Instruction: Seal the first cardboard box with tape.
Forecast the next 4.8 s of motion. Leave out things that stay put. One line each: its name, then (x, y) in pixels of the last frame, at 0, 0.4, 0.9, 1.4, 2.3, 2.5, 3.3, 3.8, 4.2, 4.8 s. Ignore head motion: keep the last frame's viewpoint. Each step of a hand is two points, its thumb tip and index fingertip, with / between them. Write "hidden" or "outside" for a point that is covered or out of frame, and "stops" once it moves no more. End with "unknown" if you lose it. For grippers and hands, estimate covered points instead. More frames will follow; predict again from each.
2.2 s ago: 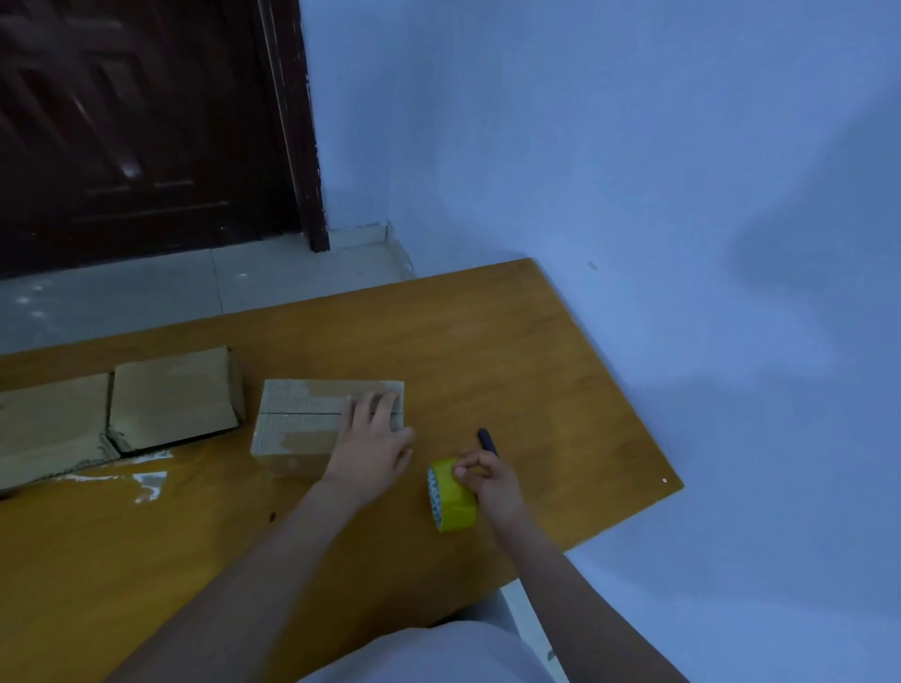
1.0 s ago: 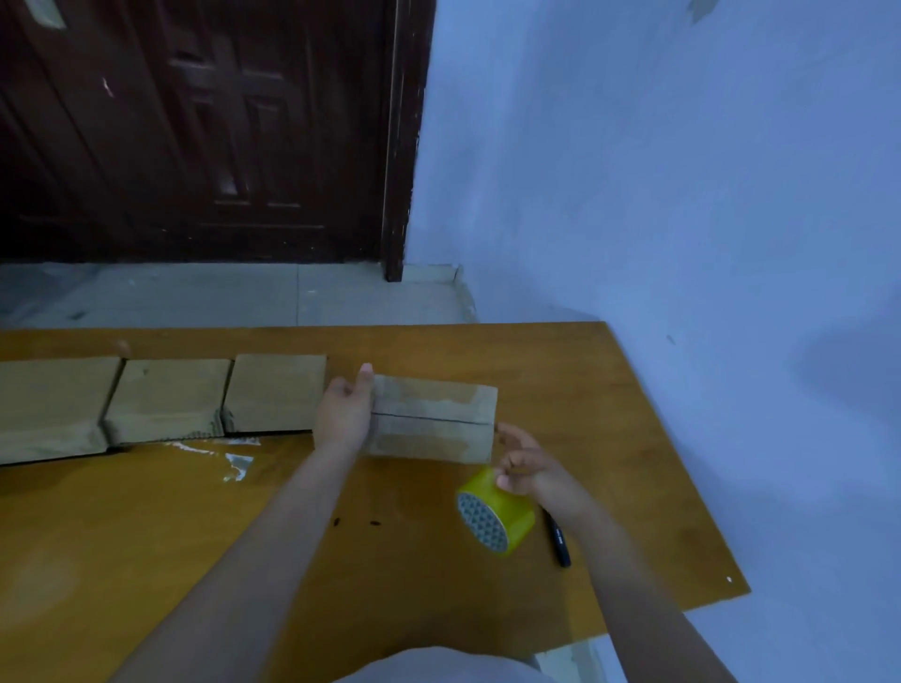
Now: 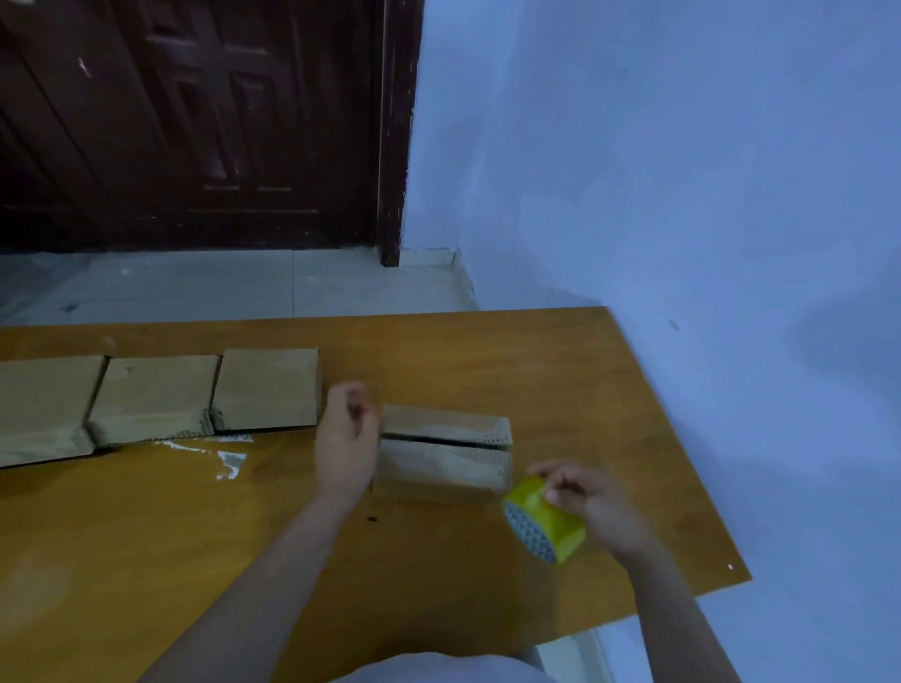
yellow tape roll: (543, 520) (547, 442) (538, 388) (541, 445) (567, 444) (565, 449) (569, 446) (566, 467) (553, 464) (543, 467)
left hand: (363, 411)/(361, 389) (538, 397)/(511, 405) (477, 378)/(499, 393) (390, 325)/(400, 329) (362, 381)/(372, 397) (369, 413)/(385, 411) (360, 421)/(365, 420) (368, 415)/(363, 414) (358, 411)/(360, 430) (353, 413)/(360, 434)
right hand: (537, 500)/(547, 504) (530, 395)/(527, 395) (569, 373)/(546, 382) (513, 390)/(553, 417) (540, 411)/(567, 428) (532, 414)/(548, 422) (559, 403)/(584, 438) (544, 434)/(581, 459) (529, 430)/(554, 448) (521, 433)/(543, 457)

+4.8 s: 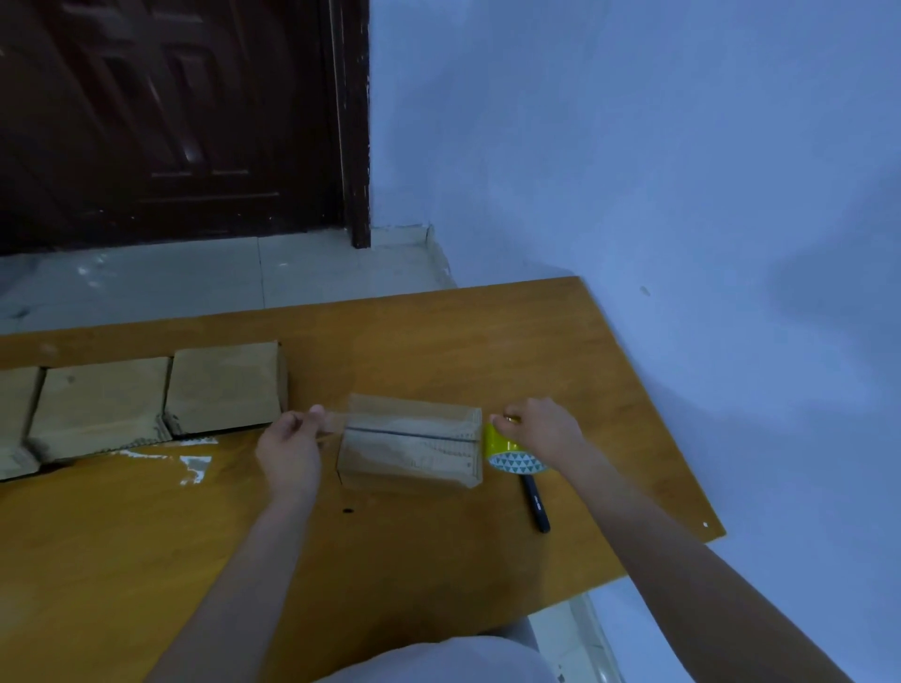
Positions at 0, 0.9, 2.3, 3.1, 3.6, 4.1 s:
small cardboard box: (412, 444) (412, 444) (368, 416) stops
yellow tape roll: (515, 446) (514, 452) (451, 531) (456, 551) stops
black utility knife: (535, 500) (535, 500) (535, 500) (529, 480) (482, 522) (462, 513)
left hand: (315, 407)/(324, 429) (332, 423)/(333, 434) (422, 443)/(414, 415) (449, 515)/(414, 446) (453, 520)/(415, 447) (447, 524)/(414, 448)
right hand: (492, 413)/(515, 437) (492, 416)/(524, 436) (445, 504)/(453, 531) (520, 491)/(546, 483) (498, 522)/(492, 505) (493, 505)/(493, 495)

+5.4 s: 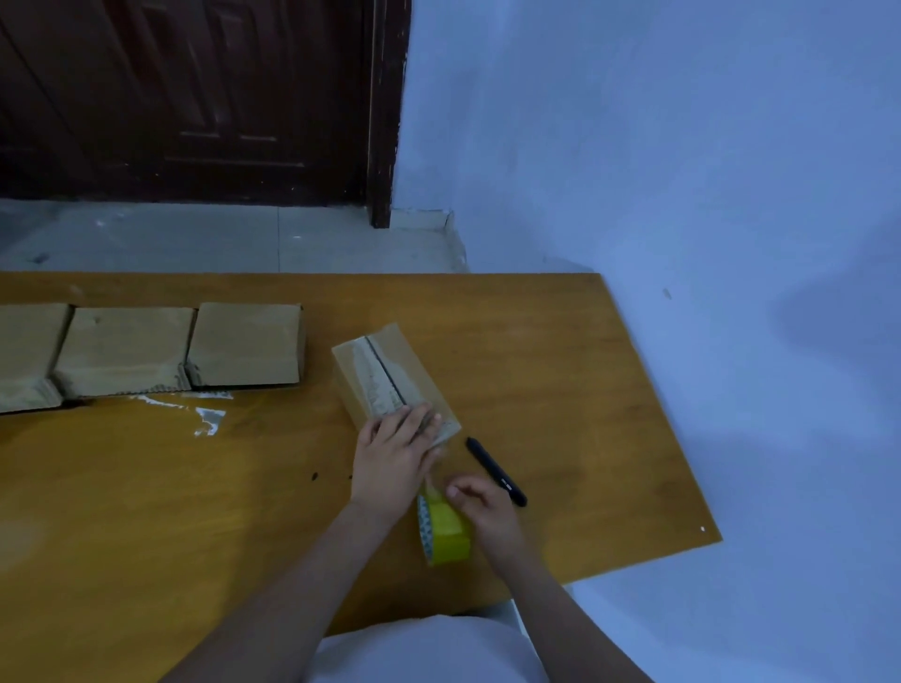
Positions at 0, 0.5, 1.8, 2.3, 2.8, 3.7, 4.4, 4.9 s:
small cardboard box: (393, 389) (388, 397) (411, 438) (399, 424) stops
yellow tape roll: (443, 528) (487, 487) (366, 434) (415, 419) (491, 419) (479, 463) (474, 484) (469, 488)
left hand: (436, 444)/(431, 424) (434, 452)/(433, 402) (358, 375)/(357, 391) (379, 360)/(378, 381) (470, 326)/(462, 344) (447, 352)/(444, 368) (446, 349)/(443, 369) (444, 368)/(432, 381)
right hand: (444, 493)/(440, 495) (499, 460)/(496, 458) (389, 484)/(464, 417) (466, 411)/(460, 385) (481, 420)/(477, 437) (475, 450)/(472, 468) (468, 453)/(481, 481) (464, 458)/(468, 483)

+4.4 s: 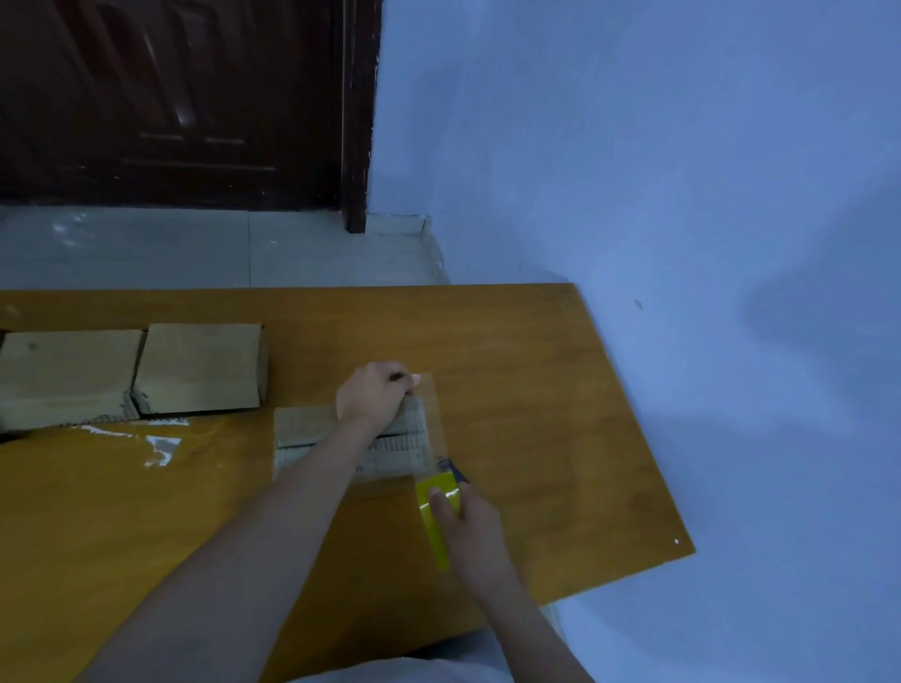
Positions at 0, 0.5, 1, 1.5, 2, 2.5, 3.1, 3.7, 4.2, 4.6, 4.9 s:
small cardboard box: (366, 449) (366, 449) (366, 449) (347, 434) (356, 436) (364, 437) (364, 438) (364, 438) (366, 439) (353, 435) (372, 438)
yellow tape roll: (441, 517) (437, 519) (438, 514) (442, 477) (441, 508) (452, 507) (455, 505) (454, 504) (449, 508) (489, 497) (499, 493)
black utility knife: (456, 475) (456, 475) (456, 475) (456, 475) (456, 475) (464, 486) (486, 477) (519, 455) (563, 456) stops
left hand: (414, 370)/(412, 390) (414, 388)/(401, 403) (384, 391)/(383, 400) (411, 422)/(409, 403) (444, 459)/(410, 393) (445, 473)/(419, 398) (448, 475)/(424, 401) (448, 478)/(423, 402) (442, 445)/(421, 405) (416, 443)/(405, 417) (456, 424)/(396, 405)
right hand: (435, 482)/(447, 514) (431, 486)/(435, 515) (429, 491)/(424, 508) (444, 465)/(435, 467) (441, 468)/(435, 480) (463, 510)/(478, 490) (478, 478)/(467, 464) (499, 464)/(510, 451) (436, 474)/(428, 474) (477, 472)/(473, 467) (484, 471)/(489, 471)

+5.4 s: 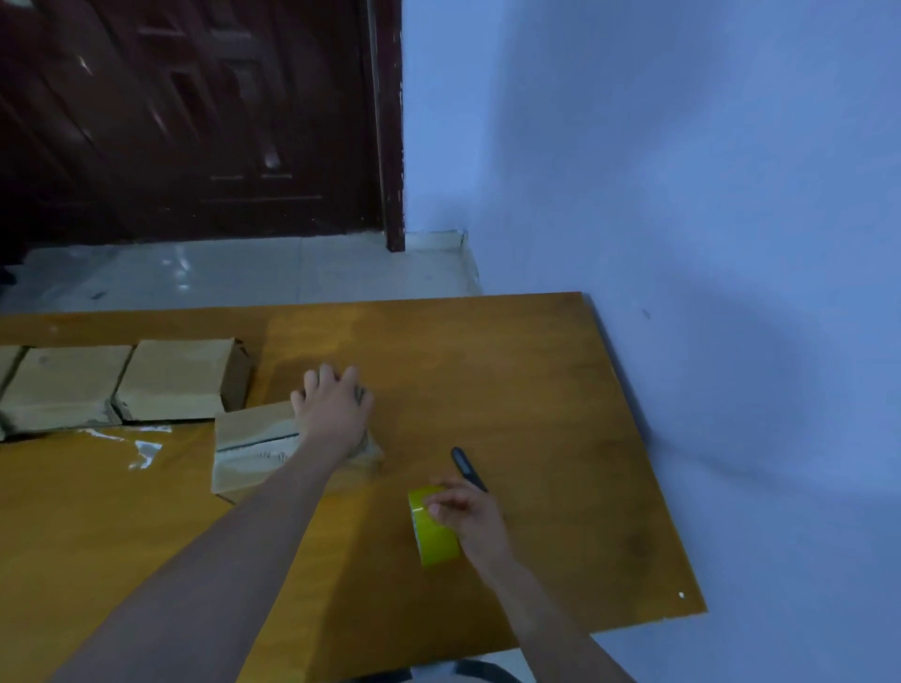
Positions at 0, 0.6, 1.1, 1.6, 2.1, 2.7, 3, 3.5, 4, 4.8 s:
small cardboard box: (289, 448) (288, 447) (288, 449) (288, 440) (305, 420) (299, 454) (297, 461) stops
yellow tape roll: (434, 525) (428, 523) (430, 525) (431, 527) (431, 511) (389, 471) (334, 473) (302, 419) (282, 502) (331, 520)
left hand: (362, 385)/(349, 387) (370, 386)/(371, 392) (371, 483)/(362, 464) (363, 455)/(376, 429) (271, 500)/(308, 504) (240, 498)/(291, 439) (273, 455)/(312, 411) (289, 354)/(264, 378) (314, 334)/(297, 352) (339, 380)/(338, 391)
right hand: (419, 503)/(418, 505) (416, 496)/(411, 497) (418, 496)/(414, 495) (418, 500)/(413, 499) (423, 483)/(420, 483) (383, 439)/(376, 435) (334, 430)/(323, 429) (300, 347)/(325, 327) (281, 455)/(267, 480) (330, 496)/(320, 515)

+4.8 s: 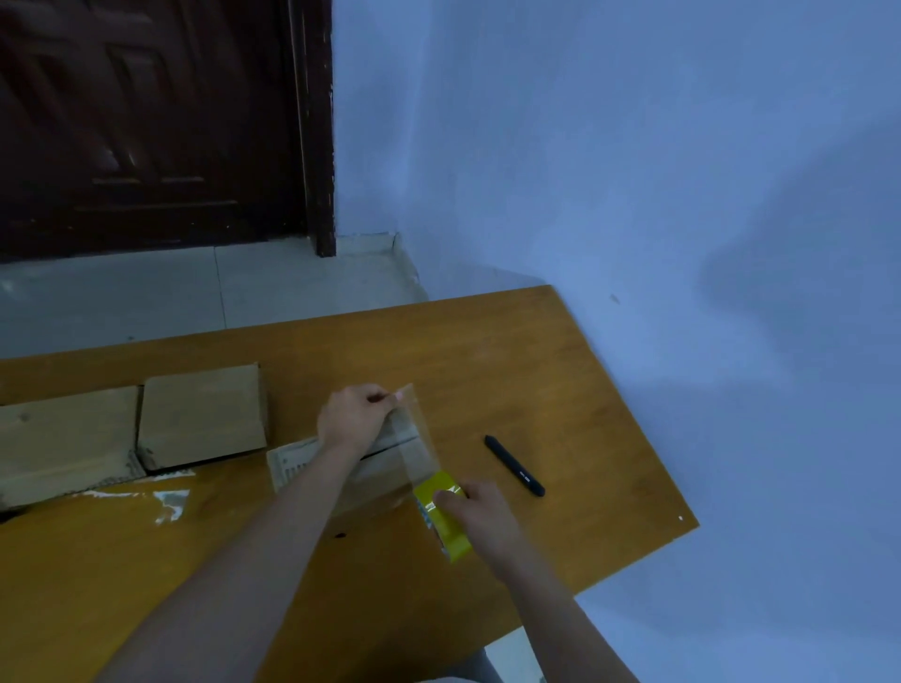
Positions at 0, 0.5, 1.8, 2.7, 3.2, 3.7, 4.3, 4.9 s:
small cardboard box: (358, 472) (358, 472) (358, 472) (358, 472) (358, 472) (358, 472) (343, 491) (348, 467)
yellow tape roll: (446, 515) (446, 510) (454, 514) (450, 518) (443, 528) (444, 528) (445, 535) (425, 540)
left hand: (399, 388)/(392, 400) (402, 389)/(395, 399) (403, 385)/(395, 401) (405, 387)/(396, 399) (407, 403)/(394, 419) (383, 410)/(380, 422) (420, 467)/(410, 460) (438, 491)/(403, 447)
right hand: (436, 495)/(437, 513) (436, 490)/(448, 510) (444, 494)/(445, 516) (441, 496)/(438, 514) (436, 507)/(432, 515) (435, 509)/(431, 515) (434, 523)/(435, 539) (424, 506)/(418, 509)

